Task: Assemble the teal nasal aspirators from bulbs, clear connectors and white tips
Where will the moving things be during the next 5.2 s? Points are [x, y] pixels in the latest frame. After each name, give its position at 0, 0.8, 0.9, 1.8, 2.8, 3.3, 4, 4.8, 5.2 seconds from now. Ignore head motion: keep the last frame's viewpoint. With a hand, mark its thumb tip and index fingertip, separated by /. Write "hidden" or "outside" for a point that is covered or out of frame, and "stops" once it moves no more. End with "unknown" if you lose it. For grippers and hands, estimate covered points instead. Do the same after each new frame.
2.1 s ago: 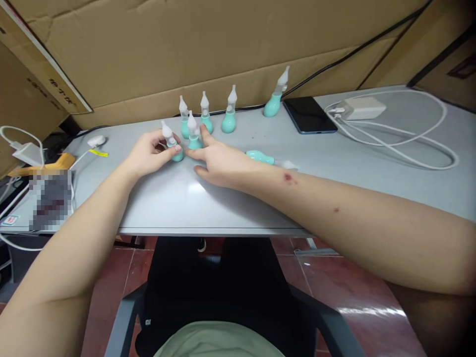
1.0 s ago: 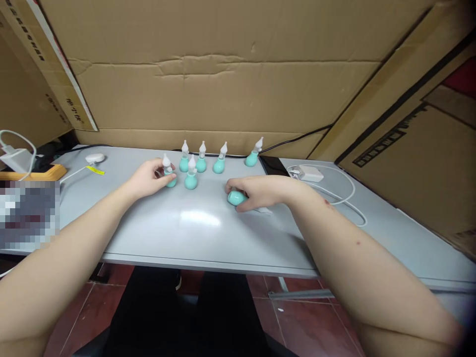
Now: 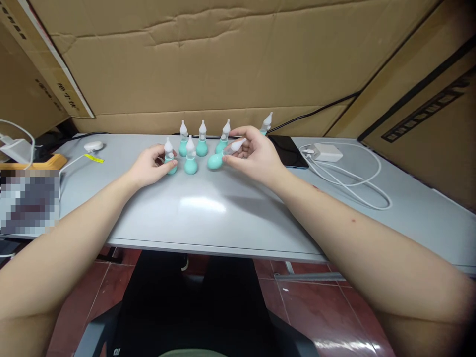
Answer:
teal nasal aspirator with white tip: [218, 160] [229, 166] [232, 167] [227, 163] [221, 148] stops
teal aspirator bulb: [172, 168] [187, 181] [192, 180] [194, 189] [207, 187] [209, 186] [205, 189] [206, 192] [190, 178]
white aspirator tip: [168, 147] [188, 146] [195, 146] [198, 160] [205, 158] [201, 161] [205, 159] [218, 163] [214, 172]
clear connector: [170, 157] [187, 162] [194, 162] [197, 173] [206, 171] [205, 172] [205, 171] [213, 177] [197, 157]
left hand: [178, 163]/[174, 158] [203, 169]/[187, 169] [209, 169]/[195, 167] [203, 171]/[201, 184] [212, 177]/[214, 177] [218, 185]/[210, 182] [217, 182]/[205, 186] [215, 187]/[204, 189] [199, 159]/[200, 168]
right hand: [222, 160]/[225, 137] [229, 150]/[243, 111] [233, 145]/[244, 115] [219, 168]/[222, 153] [208, 170]/[214, 172] [202, 172]/[210, 171] [200, 173]/[210, 167] [213, 157]/[211, 168] [204, 178]/[212, 173]

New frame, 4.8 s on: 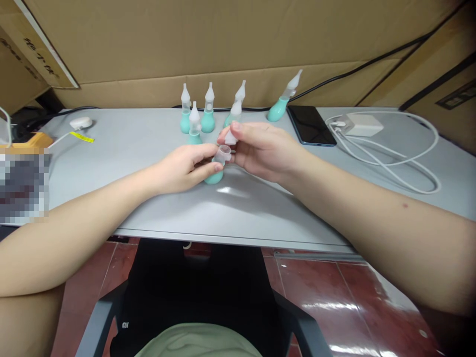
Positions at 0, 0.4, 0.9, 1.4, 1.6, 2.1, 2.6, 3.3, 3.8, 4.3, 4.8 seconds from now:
teal aspirator bulb: [213, 175] [194, 158] [197, 164] [202, 164] [205, 164] [209, 161] [211, 159] [214, 157] [218, 156] [222, 165] [222, 165]
white aspirator tip: [231, 137] [224, 150] [217, 189] [219, 195] stops
clear connector: [222, 156] [203, 130] [213, 142] [220, 151] [221, 152] [223, 152] [225, 153] [240, 140] [233, 148] [240, 143] [218, 147]
left hand: [225, 168]/[210, 170] [206, 133]/[206, 146] [221, 153]/[207, 157] [216, 167]/[217, 163] [220, 172]/[213, 169] [219, 170]/[221, 170] unknown
right hand: [227, 126]/[221, 145] [211, 157]/[221, 151] [213, 194]/[215, 192] [214, 161]/[248, 150] [209, 160]/[210, 151] [210, 155]/[221, 158] [209, 156]/[224, 154] [231, 132]/[241, 131] [224, 143]/[231, 139] [213, 160]/[237, 132] [213, 155]/[224, 138]

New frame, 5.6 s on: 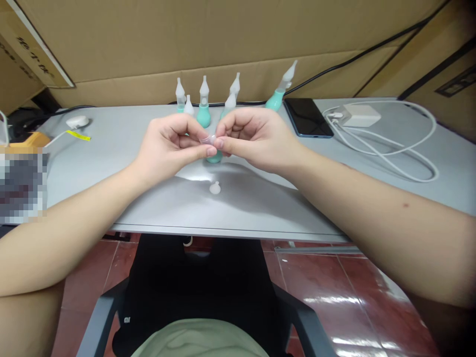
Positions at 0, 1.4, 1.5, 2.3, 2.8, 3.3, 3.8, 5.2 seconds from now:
white aspirator tip: [215, 187] [215, 187] [215, 187] [215, 187] [215, 187] [215, 187] [215, 187] [222, 152]
clear connector: [210, 141] [212, 144] [210, 144] [212, 157] [207, 172] stops
small clear valve: hidden [217, 144] [216, 143] [237, 149] [218, 174] [214, 175] [214, 175] hidden
left hand: [223, 151]/[206, 144] [231, 156]/[204, 149] [231, 156]/[203, 148] [229, 173]/[200, 164] [206, 181]/[206, 174] [203, 181]/[202, 179] [203, 180]/[201, 173] [208, 180]/[212, 162]
right hand: [201, 153]/[217, 144] [213, 160]/[222, 147] [210, 157]/[219, 146] [228, 154]/[241, 153] [227, 180]/[225, 177] [219, 173]/[217, 181] [218, 171]/[216, 179] [222, 157]/[226, 149]

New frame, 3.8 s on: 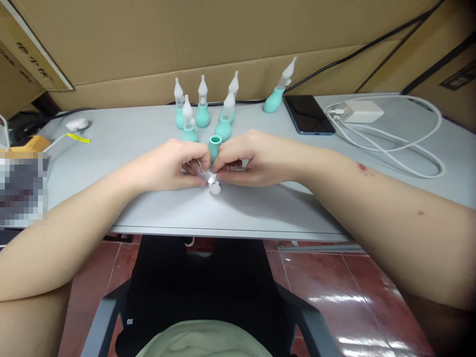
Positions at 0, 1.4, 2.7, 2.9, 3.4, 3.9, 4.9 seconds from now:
white aspirator tip: [215, 188] [221, 155] [208, 147] [210, 144] [213, 151] [210, 145] [210, 145]
left hand: [203, 182]/[201, 175] [208, 182]/[212, 164] [219, 161]/[223, 131] [220, 157]/[212, 149] [227, 167]/[217, 155] [224, 160]/[219, 147] [230, 161]/[221, 143]
right hand: [218, 173]/[216, 180] [221, 160]/[225, 152] [207, 147]/[211, 154] [207, 149]/[213, 148] [208, 164]/[218, 151] [208, 155]/[213, 147] [203, 154]/[214, 148]

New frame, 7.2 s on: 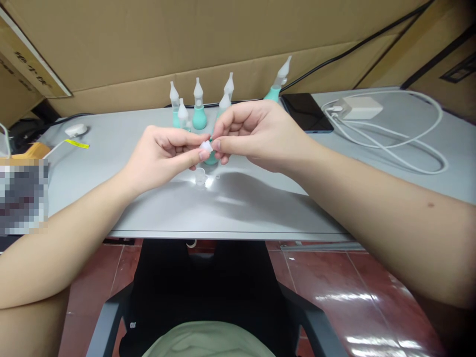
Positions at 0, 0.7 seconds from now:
white aspirator tip: [206, 148] [194, 190]
left hand: [227, 158]/[214, 147] [195, 194]/[197, 196]
right hand: [197, 153]/[212, 142] [225, 179]/[220, 191]

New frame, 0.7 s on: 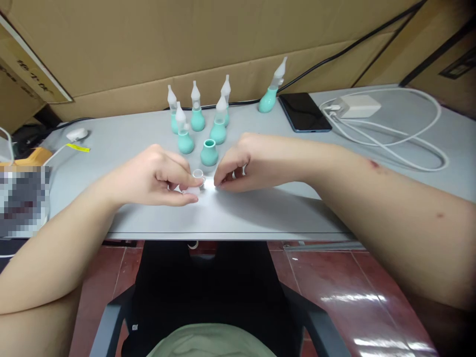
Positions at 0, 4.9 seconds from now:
left hand: [194, 195]/[196, 198] [177, 265]/[178, 258]
right hand: [224, 180]/[218, 192] [217, 169]/[215, 165]

